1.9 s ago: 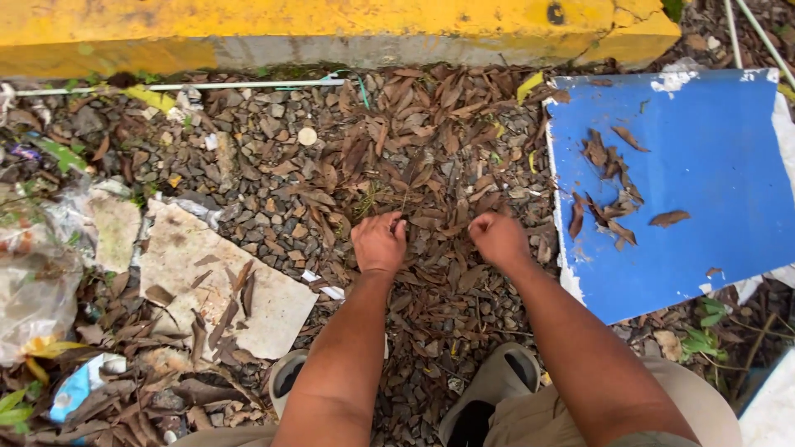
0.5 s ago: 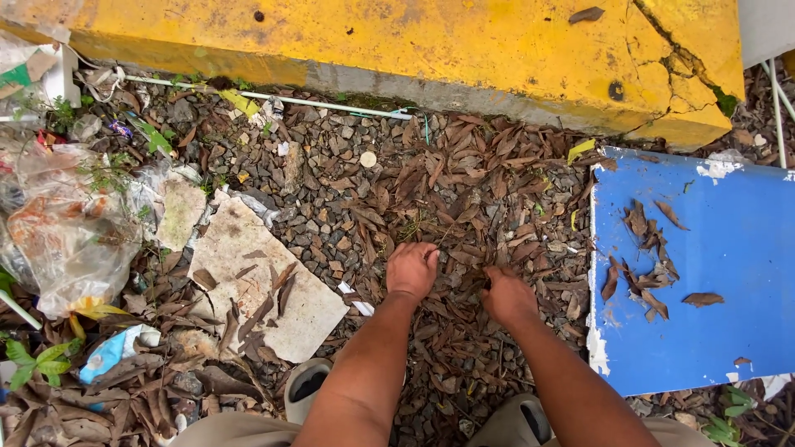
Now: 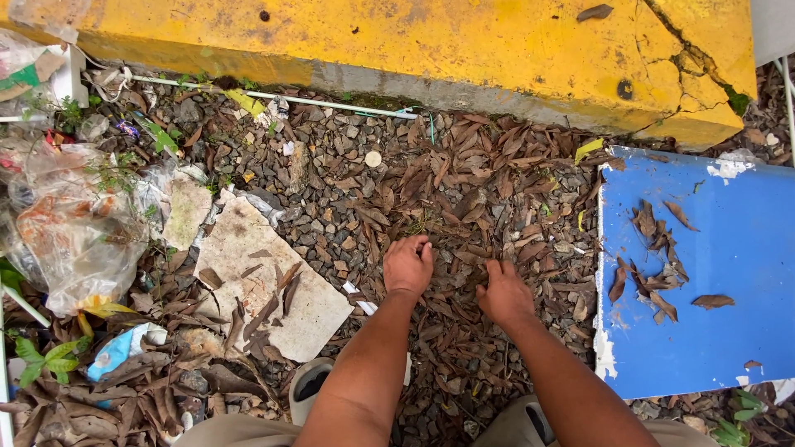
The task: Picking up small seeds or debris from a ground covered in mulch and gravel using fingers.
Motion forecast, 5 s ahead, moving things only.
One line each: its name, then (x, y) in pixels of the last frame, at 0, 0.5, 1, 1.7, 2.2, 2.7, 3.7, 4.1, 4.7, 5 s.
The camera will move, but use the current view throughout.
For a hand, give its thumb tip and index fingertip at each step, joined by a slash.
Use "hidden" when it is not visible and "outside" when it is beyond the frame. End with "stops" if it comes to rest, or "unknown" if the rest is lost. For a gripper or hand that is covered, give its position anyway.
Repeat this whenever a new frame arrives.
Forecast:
narrow dry brown leaf: hidden hidden (471, 260) (482, 264) (616, 261) (638, 251) stops
left hand: (428, 247)/(424, 242) (437, 259)/(437, 254) (446, 265)/(445, 260) (476, 278)/(476, 277) (470, 274)/(470, 266) (465, 268)/(465, 263) (445, 271)/(442, 254) (450, 271)/(446, 258) (456, 273)/(453, 259) (457, 273)/(453, 259)
right hand: (481, 287)/(487, 266) (477, 294)/(476, 285) (483, 283)/(479, 281) (489, 277)/(489, 274) (630, 259)/(631, 263) (603, 253)/(600, 248) (485, 294)/(496, 280) (488, 297)/(498, 279) (494, 303)/(505, 285) (495, 304)/(506, 285)

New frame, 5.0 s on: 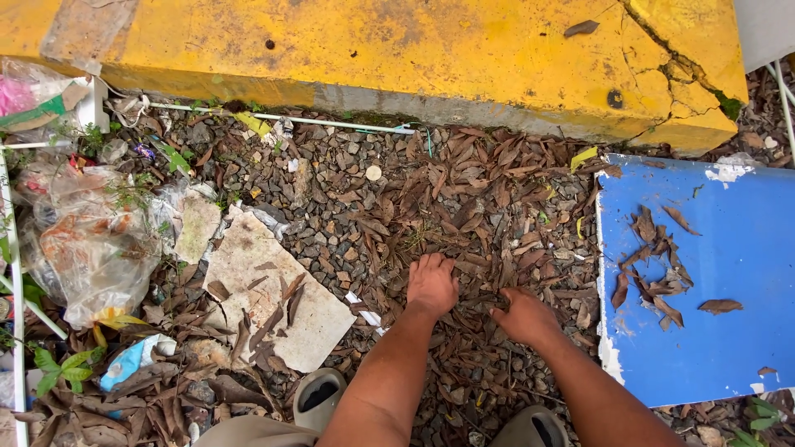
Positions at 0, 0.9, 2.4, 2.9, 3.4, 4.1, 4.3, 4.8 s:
left hand: (455, 281)/(451, 268) (453, 283)/(449, 269) (444, 284)/(441, 275) (442, 278)/(441, 277) (440, 270)/(444, 262) (450, 265)/(451, 260) stops

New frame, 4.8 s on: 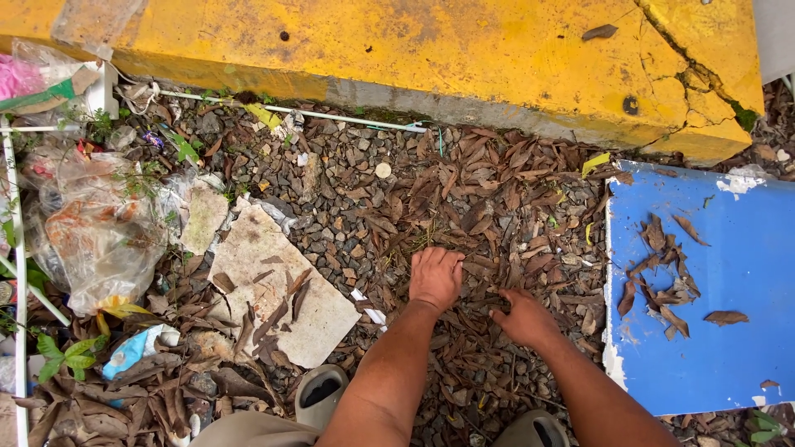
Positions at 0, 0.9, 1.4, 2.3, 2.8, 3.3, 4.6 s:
left hand: (459, 266)/(459, 260) (470, 269)/(472, 264) (481, 281)/(480, 278) (471, 276)/(473, 271) (464, 276)/(464, 269) stops
right hand: (493, 310)/(502, 291) (492, 309)/(500, 291) (493, 294)/(500, 262) (502, 282)/(494, 275) (504, 281)/(499, 277) (510, 286)/(503, 282) (504, 290)/(498, 286)

